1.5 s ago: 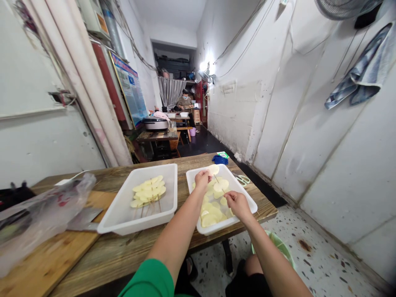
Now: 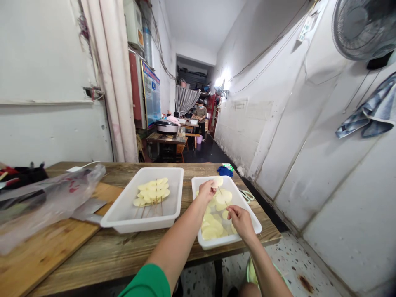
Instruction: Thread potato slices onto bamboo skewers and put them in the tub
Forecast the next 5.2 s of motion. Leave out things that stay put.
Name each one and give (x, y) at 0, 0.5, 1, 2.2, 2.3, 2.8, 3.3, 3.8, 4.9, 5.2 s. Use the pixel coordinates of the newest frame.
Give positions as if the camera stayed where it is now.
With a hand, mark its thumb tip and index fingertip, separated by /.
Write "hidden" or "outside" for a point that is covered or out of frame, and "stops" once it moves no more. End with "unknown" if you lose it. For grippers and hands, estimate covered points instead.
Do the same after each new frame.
bamboo skewer: (222, 197) (222, 198) (224, 198) (224, 198) (225, 198) (229, 197) (226, 195) (229, 196) (225, 198) (230, 194)
potato slice: (223, 198) (223, 198) (225, 198) (224, 197) (225, 198) (228, 194) (225, 191) (229, 191) (226, 199) (231, 196)
potato slice: (217, 182) (216, 183) (218, 183) (218, 183) (219, 183) (225, 182) (220, 179) (225, 178) (221, 183) (227, 182)
left hand: (215, 180)/(213, 181) (214, 181)/(213, 181) (216, 183)/(217, 183) (219, 177)/(220, 176) (220, 178)/(222, 177) (223, 178)/(229, 181) (226, 182)/(227, 180) (231, 185)/(232, 183) (223, 179)/(224, 178) (223, 177)/(228, 179)

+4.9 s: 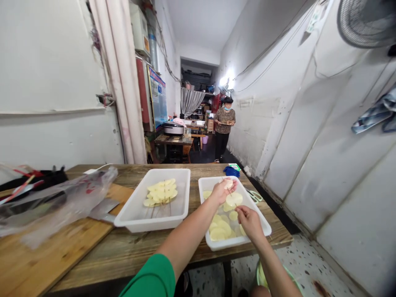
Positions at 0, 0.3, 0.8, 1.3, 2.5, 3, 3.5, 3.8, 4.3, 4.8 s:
bamboo skewer: (233, 199) (238, 195) (246, 194) (246, 195) (229, 197) stops
potato slice: (234, 200) (239, 197) (247, 196) (246, 196) (233, 203) stops
potato slice: (228, 183) (234, 182) (244, 181) (244, 181) (226, 190) stops
left hand: (230, 180)/(231, 179) (230, 178)/(235, 180) (234, 218)/(235, 207) (233, 198)/(231, 196) (218, 178)/(217, 179) (216, 179)/(216, 179) (216, 179)/(216, 179) (216, 179)/(215, 178) (217, 178)/(218, 178) (220, 179)/(220, 180)
right hand: (237, 208)/(235, 214) (241, 207)/(238, 211) (246, 205)/(243, 208) (246, 206)/(242, 209) (236, 210)/(235, 219) (236, 211)/(234, 218) (237, 211)/(234, 218) (236, 211)/(234, 219) (237, 212)/(234, 218) (237, 210)/(234, 215)

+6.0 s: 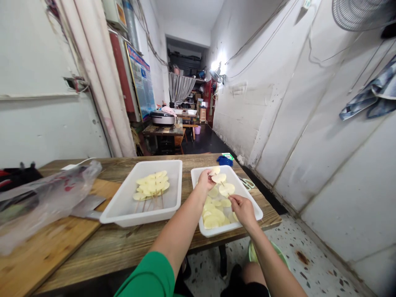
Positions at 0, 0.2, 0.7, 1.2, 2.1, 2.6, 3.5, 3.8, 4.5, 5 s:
bamboo skewer: (223, 185) (223, 185) (222, 184) (222, 185) (231, 180) (223, 176) (222, 180) (222, 179) (218, 183) (218, 181)
potato slice: (226, 190) (226, 189) (225, 189) (225, 190) (232, 185) (225, 179) (224, 183) (223, 182) (220, 185) (222, 185)
potato slice: (219, 178) (218, 177) (217, 178) (218, 178) (228, 174) (220, 168) (219, 173) (218, 172) (212, 177) (214, 175)
potato slice: (215, 171) (215, 170) (214, 171) (215, 171) (227, 167) (216, 161) (214, 165) (213, 164) (207, 169) (207, 168)
left hand: (213, 171)/(213, 170) (212, 169)/(214, 169) (212, 165)/(214, 164) (216, 168)/(215, 166) (232, 179)/(236, 180) (223, 169)/(226, 172) (220, 171)/(223, 170) (221, 171)/(222, 168) (209, 169)/(212, 166) (200, 165)/(211, 164)
right hand: (230, 197)/(227, 202) (230, 196)/(227, 202) (229, 197)/(228, 207) (230, 198)/(228, 207) (234, 195)/(230, 200) (228, 189)/(222, 190) (230, 193)/(223, 194) stops

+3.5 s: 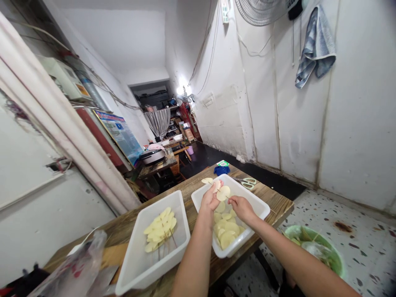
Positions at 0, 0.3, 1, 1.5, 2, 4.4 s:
left hand: (216, 183)/(218, 181) (217, 183)/(217, 179) (207, 186)/(208, 182) (197, 186)/(206, 181) (206, 183)/(207, 180) (237, 219)/(234, 217)
right hand: (232, 201)/(227, 205) (232, 201)/(227, 205) (233, 204)/(226, 208) (232, 203)/(227, 207) (231, 202)/(228, 205) (258, 201)/(259, 203)

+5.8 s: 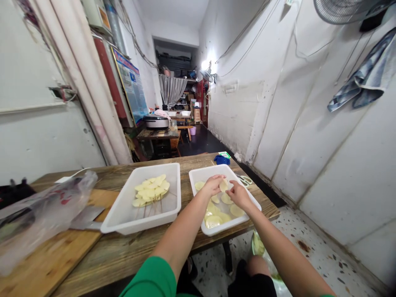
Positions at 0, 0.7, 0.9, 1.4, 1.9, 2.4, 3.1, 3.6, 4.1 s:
potato slice: (223, 186) (216, 174) (211, 175) (210, 172) (211, 172) (212, 170) (214, 170) (215, 171) (211, 170)
left hand: (225, 177)/(225, 177) (213, 171)/(210, 172) (209, 170)/(207, 170) (210, 169)/(208, 167) (213, 169)/(209, 170) (212, 171)/(210, 171) (213, 172)/(212, 171) (214, 172)/(215, 171) (211, 170)/(210, 170)
right hand: (229, 191)/(229, 183) (235, 189)/(231, 183) (234, 194)/(230, 188) (230, 197)/(226, 194) stops

